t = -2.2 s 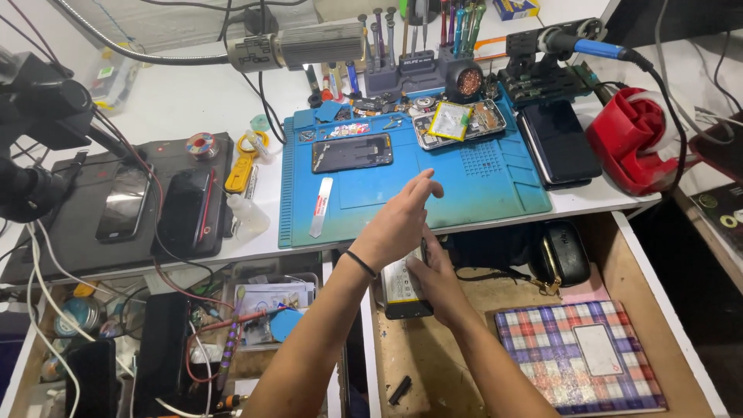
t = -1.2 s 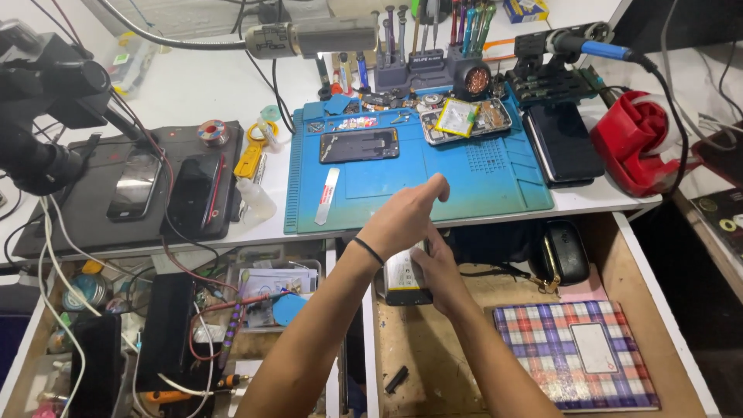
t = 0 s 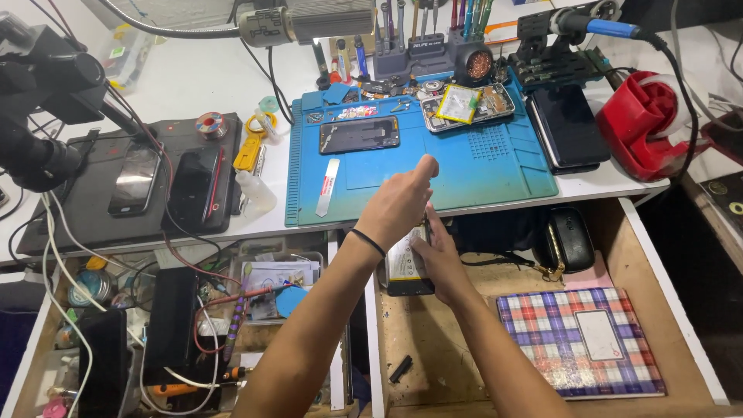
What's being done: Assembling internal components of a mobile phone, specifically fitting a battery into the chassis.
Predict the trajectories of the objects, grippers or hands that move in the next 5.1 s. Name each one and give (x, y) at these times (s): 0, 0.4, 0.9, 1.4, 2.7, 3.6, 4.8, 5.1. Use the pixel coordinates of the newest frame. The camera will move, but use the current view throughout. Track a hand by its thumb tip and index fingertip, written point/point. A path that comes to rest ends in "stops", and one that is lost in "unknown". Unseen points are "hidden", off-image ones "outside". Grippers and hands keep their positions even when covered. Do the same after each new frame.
precision screwdriver: hidden hidden hidden hidden (417, 201) (421, 205) (316, 240) (310, 240)
left hand: (426, 193)/(434, 177) (424, 196)/(431, 175) (430, 197)/(424, 171) (419, 185)/(426, 169) (413, 207)/(418, 199) (416, 209)/(424, 197) (301, 231)/(300, 225) (294, 229)/(294, 225)

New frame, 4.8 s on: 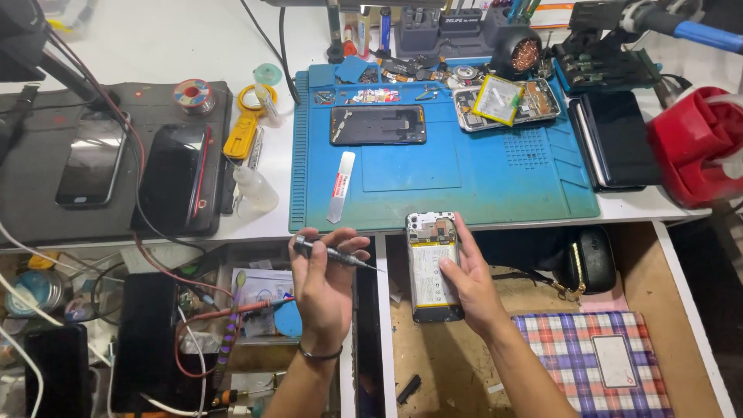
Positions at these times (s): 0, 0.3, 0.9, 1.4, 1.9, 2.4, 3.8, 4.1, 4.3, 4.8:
precision screwdriver: (334, 255) (325, 253) (331, 256) (332, 256) (326, 240) (326, 237) (398, 202) (403, 204) (415, 194) (428, 199)
left hand: (318, 245)/(316, 235) (307, 240)/(305, 232) (315, 244)/(314, 238) (311, 240)/(303, 229) (326, 239)/(294, 217) (328, 237)/(296, 214) (407, 207)/(402, 182) (409, 208)/(412, 187) (415, 198)/(433, 185) (428, 204)/(442, 193)

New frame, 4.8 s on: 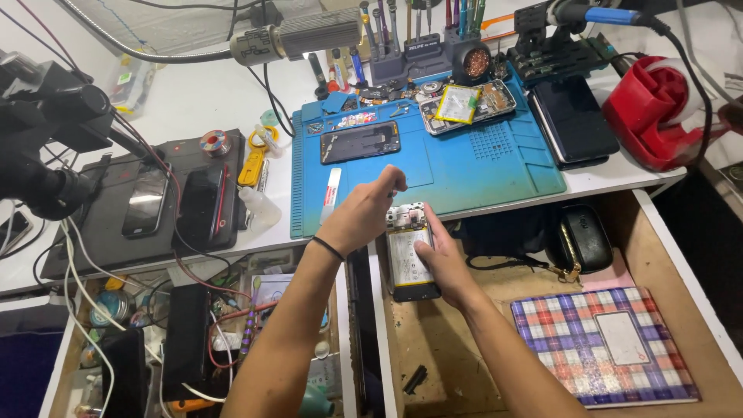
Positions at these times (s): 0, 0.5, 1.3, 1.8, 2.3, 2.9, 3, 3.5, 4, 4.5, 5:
precision screwdriver: (391, 195) (378, 191) (379, 195) (383, 194) (382, 196) (377, 191) (374, 189) (329, 189) (339, 195) (328, 201) (317, 207)
left hand: (394, 200)/(401, 188) (390, 190)/(381, 179) (388, 184)/(374, 181) (382, 199)/(387, 185) (389, 202)/(390, 182) (383, 198)/(385, 179) (383, 196)/(382, 176) (344, 181)/(330, 185) (342, 200)/(340, 188) (351, 206)/(362, 191) (324, 194)/(324, 186)

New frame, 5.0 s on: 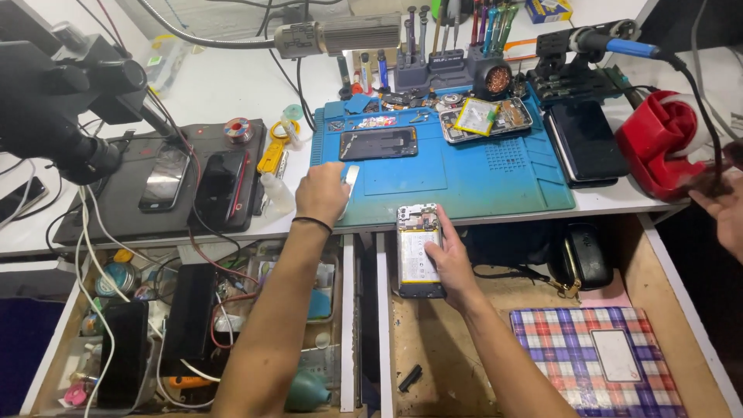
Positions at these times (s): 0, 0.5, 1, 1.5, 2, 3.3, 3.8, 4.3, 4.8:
open phone chassis with battery: (420, 250) (421, 249) (420, 250) (420, 250) (420, 251) (478, 208) (484, 198) stops
small silver metal bracket: (418, 209) (418, 210) (427, 209) (425, 203) (390, 195) (373, 208) (373, 208) (378, 203) (378, 200)
left hand: (341, 186)/(341, 178) (377, 201)/(382, 191) (421, 213)/(421, 208) (423, 206)/(423, 200) (385, 200)/(388, 196) (459, 227)/(465, 221) (461, 213)/(455, 199) (375, 206)/(371, 198) (373, 200)/(373, 199)
right hand: (426, 247)/(439, 209) (425, 247)/(437, 206) (424, 247)/(438, 205) (424, 244)/(440, 200) (425, 248)/(442, 204) (493, 215)/(543, 196) (500, 230)/(551, 211) (450, 250)/(482, 208) (451, 251)/(477, 206)

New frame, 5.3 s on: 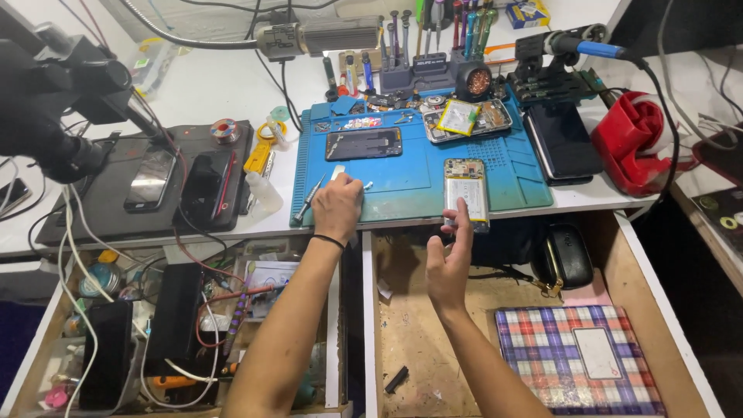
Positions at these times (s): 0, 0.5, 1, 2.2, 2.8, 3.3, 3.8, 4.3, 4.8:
small silver metal bracket: (365, 187) (364, 187) hidden (371, 206) (362, 207) stops
left hand: (357, 190)/(359, 195) (353, 188)/(366, 181) (357, 189)/(363, 184) (368, 206)/(370, 204) (409, 295)/(410, 295) (413, 310)/(416, 308) (413, 308)/(403, 314) (411, 311)/(400, 313) (413, 314)/(416, 309)
right hand: (433, 241)/(459, 201) (436, 242)/(460, 203) (436, 242)/(457, 202) (434, 242)/(445, 205) (416, 238)/(400, 223) (370, 184)/(370, 176) (358, 172)/(361, 172) (357, 182)/(359, 182) (362, 177)/(373, 177)

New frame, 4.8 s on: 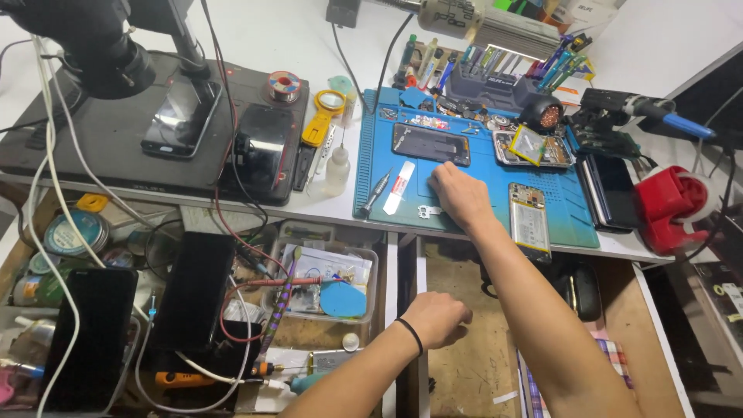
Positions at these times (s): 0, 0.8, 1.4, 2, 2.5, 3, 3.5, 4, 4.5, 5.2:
open phone chassis with battery: (529, 221) (529, 221) (529, 221) (529, 221) (529, 223) (469, 246) (481, 290) (494, 288) (502, 282) (509, 276)
left hand: (462, 330)/(462, 325) (466, 328)/(454, 329) (462, 325)/(458, 328) (467, 304)/(478, 309) (469, 294)/(477, 298) (456, 254)/(460, 258) (473, 281)/(475, 295) (475, 291)/(447, 320) (464, 276)/(460, 287) (425, 221)/(424, 215)
right hand: (431, 180)/(443, 183) (442, 134)/(446, 135) (605, 176)/(617, 149) (562, 259)/(518, 247) (556, 252)/(527, 239) (504, 277)/(475, 262) (486, 285)/(467, 277) (496, 276)/(474, 263) (506, 269)/(489, 254) (520, 263)/(501, 247)

